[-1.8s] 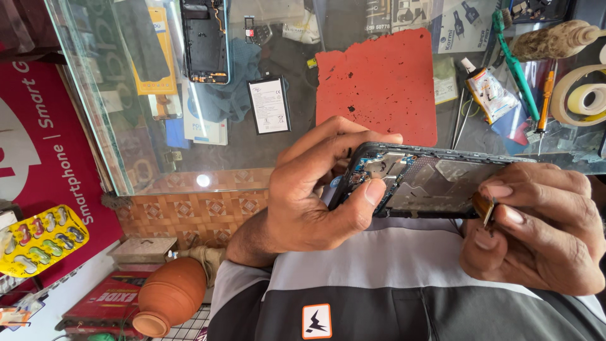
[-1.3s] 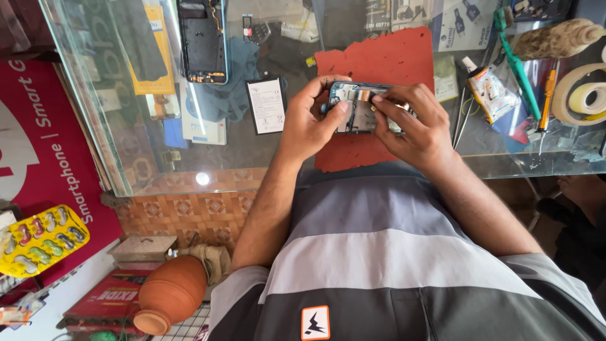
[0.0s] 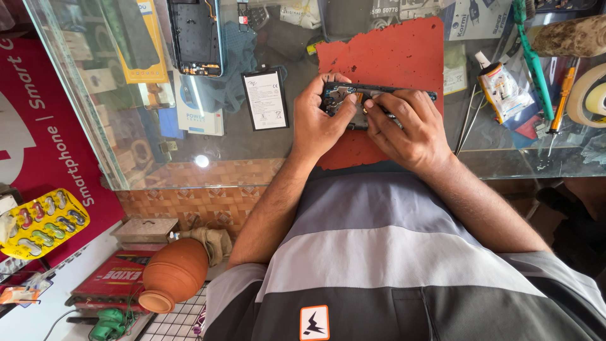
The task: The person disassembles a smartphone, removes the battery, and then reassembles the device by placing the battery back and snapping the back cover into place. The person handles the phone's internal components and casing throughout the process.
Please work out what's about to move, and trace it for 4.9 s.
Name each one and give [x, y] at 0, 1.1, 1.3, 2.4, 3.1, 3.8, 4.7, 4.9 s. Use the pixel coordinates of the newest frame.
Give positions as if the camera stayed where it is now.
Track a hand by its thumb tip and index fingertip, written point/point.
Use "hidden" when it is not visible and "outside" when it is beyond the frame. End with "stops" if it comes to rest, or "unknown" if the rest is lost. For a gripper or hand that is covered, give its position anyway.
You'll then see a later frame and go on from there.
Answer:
left hand: [352, 97]/[347, 85] [351, 96]/[325, 67] [346, 102]/[317, 67] [361, 137]/[360, 96] stops
right hand: [373, 114]/[368, 104] [373, 125]/[376, 97] [378, 140]/[400, 87] [396, 132]/[397, 104] [373, 124]/[371, 96] [366, 121]/[361, 94] [391, 141]/[394, 105] [415, 140]/[422, 105]

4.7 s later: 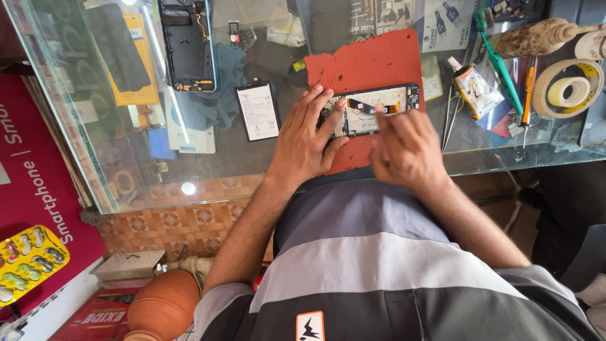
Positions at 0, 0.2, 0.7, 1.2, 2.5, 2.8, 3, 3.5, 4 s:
left hand: [346, 138]/[343, 100] [346, 138]/[343, 100] [344, 138]/[343, 100] [341, 140]/[340, 101] [341, 141]/[337, 108] [344, 141]/[338, 103] [333, 139]/[310, 92] [286, 142]/[234, 97] [269, 113]/[252, 113]
right hand: [378, 139]/[377, 105] [400, 137]/[403, 105] [361, 143]/[355, 104] [358, 130]/[351, 102] [359, 136]/[346, 104] [361, 153]/[352, 118] [376, 170]/[369, 160] [392, 170]/[390, 169] [368, 172]/[368, 162]

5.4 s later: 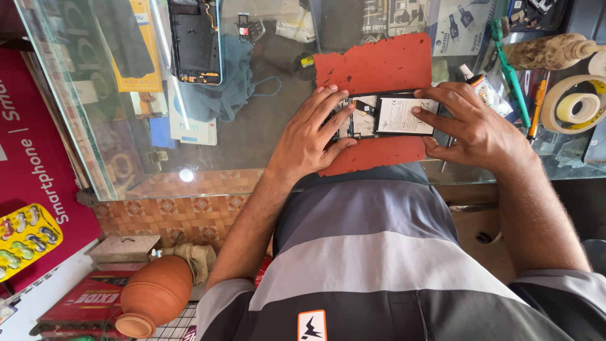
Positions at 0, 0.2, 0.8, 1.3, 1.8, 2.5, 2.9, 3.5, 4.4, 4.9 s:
white-labelled phone battery: [405, 116] [404, 116] [386, 116] [383, 116] [384, 116] [386, 115] [385, 115] [385, 114] [377, 117] [373, 123]
left hand: [355, 143]/[351, 105] [355, 144]/[352, 105] [354, 143]/[350, 108] [354, 142]/[350, 106] [354, 142]/[349, 103] [361, 145]/[347, 103] [359, 142]/[348, 106] [363, 139]/[351, 105] [351, 133]/[343, 101] [351, 149]/[338, 112]
right hand: [429, 141]/[415, 112] [428, 140]/[414, 114] [415, 138]/[396, 114] [414, 137]/[393, 113] [415, 135]/[393, 112] [416, 135]/[394, 113] [416, 133]/[393, 112] [413, 135]/[395, 112] [379, 123]/[369, 112] [355, 104]/[359, 92]

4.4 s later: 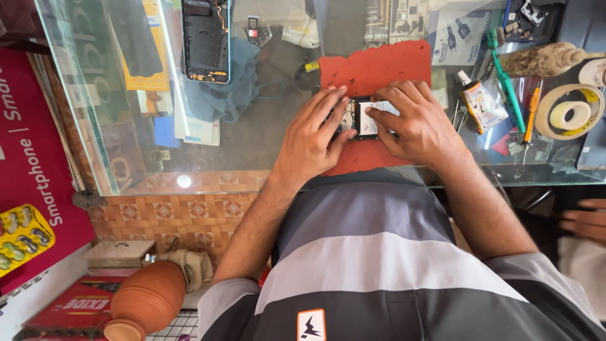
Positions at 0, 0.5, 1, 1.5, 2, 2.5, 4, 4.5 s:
opened smartphone body: [379, 117] [379, 117] [379, 117] [379, 117] [379, 117] [379, 117] [357, 128] [368, 134]
left hand: [353, 133]/[345, 101] [352, 148]/[340, 112] [351, 143]/[341, 111] [352, 143]/[341, 113] [352, 145]/[340, 114] [346, 150]/[343, 116] [349, 155]/[327, 109] [367, 134]/[334, 108]
right hand: [379, 123]/[370, 112] [356, 105]/[360, 94] [352, 108]/[363, 94] [355, 115]/[363, 95] [352, 115]/[364, 94] [364, 95]/[366, 87] [373, 171]/[372, 144] [389, 151]/[391, 154]

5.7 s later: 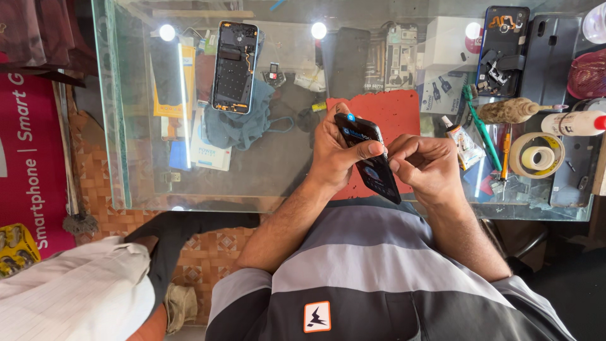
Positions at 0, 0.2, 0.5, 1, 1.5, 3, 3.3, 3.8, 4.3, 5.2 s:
opened smartphone body: [368, 159] [368, 159] [369, 160] [369, 160] [359, 162] [361, 162] [363, 163] [364, 163] [368, 162] [385, 139]
left hand: [378, 145]/[350, 128] [378, 145]/[350, 128] [378, 145]/[350, 128] [377, 145]/[352, 127] [362, 150]/[340, 132] [364, 146]/[344, 126] [366, 147]/[344, 128] [367, 145]/[346, 128] [371, 144]/[351, 126] [348, 126]/[348, 87]
right hand: [391, 165]/[394, 164] [391, 164]/[394, 165] [391, 164]/[395, 166] [392, 165]/[397, 166] [384, 164]/[387, 164] [384, 163]/[390, 166] [385, 165]/[390, 168] [387, 164]/[392, 167] [391, 163]/[392, 164] [392, 154]/[397, 137]

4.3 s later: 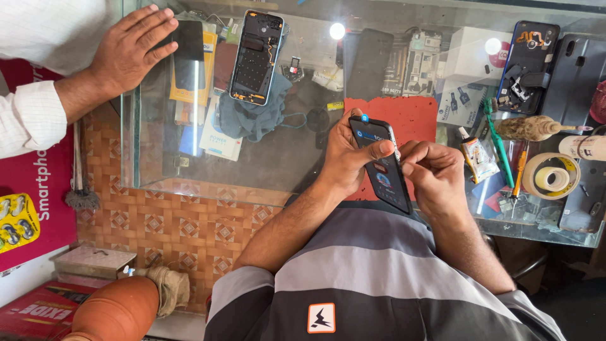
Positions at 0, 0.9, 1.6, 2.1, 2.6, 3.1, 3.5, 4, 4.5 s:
opened smartphone body: [382, 165] [401, 143] [400, 155] [393, 153] stops
blue-edged phone back cover: [257, 58] [257, 58] [257, 58] [257, 58] [257, 58] [257, 58] [257, 58] [273, 72] [278, 77]
left hand: [388, 146]/[368, 126] [370, 125]/[372, 86] [373, 137]/[370, 112] [373, 178]/[363, 138] [378, 173]/[381, 146] [351, 136]/[348, 114] [283, 88]/[246, 57] [284, 99]/[253, 73] [289, 107]/[276, 94]
right hand: [406, 167]/[406, 169] [407, 158]/[413, 142] [408, 171]/[422, 160] [396, 167]/[396, 157] [385, 175]/[388, 156] [388, 171]/[386, 156] [393, 170]/[399, 151] [395, 165]/[399, 148] [346, 159]/[344, 137]

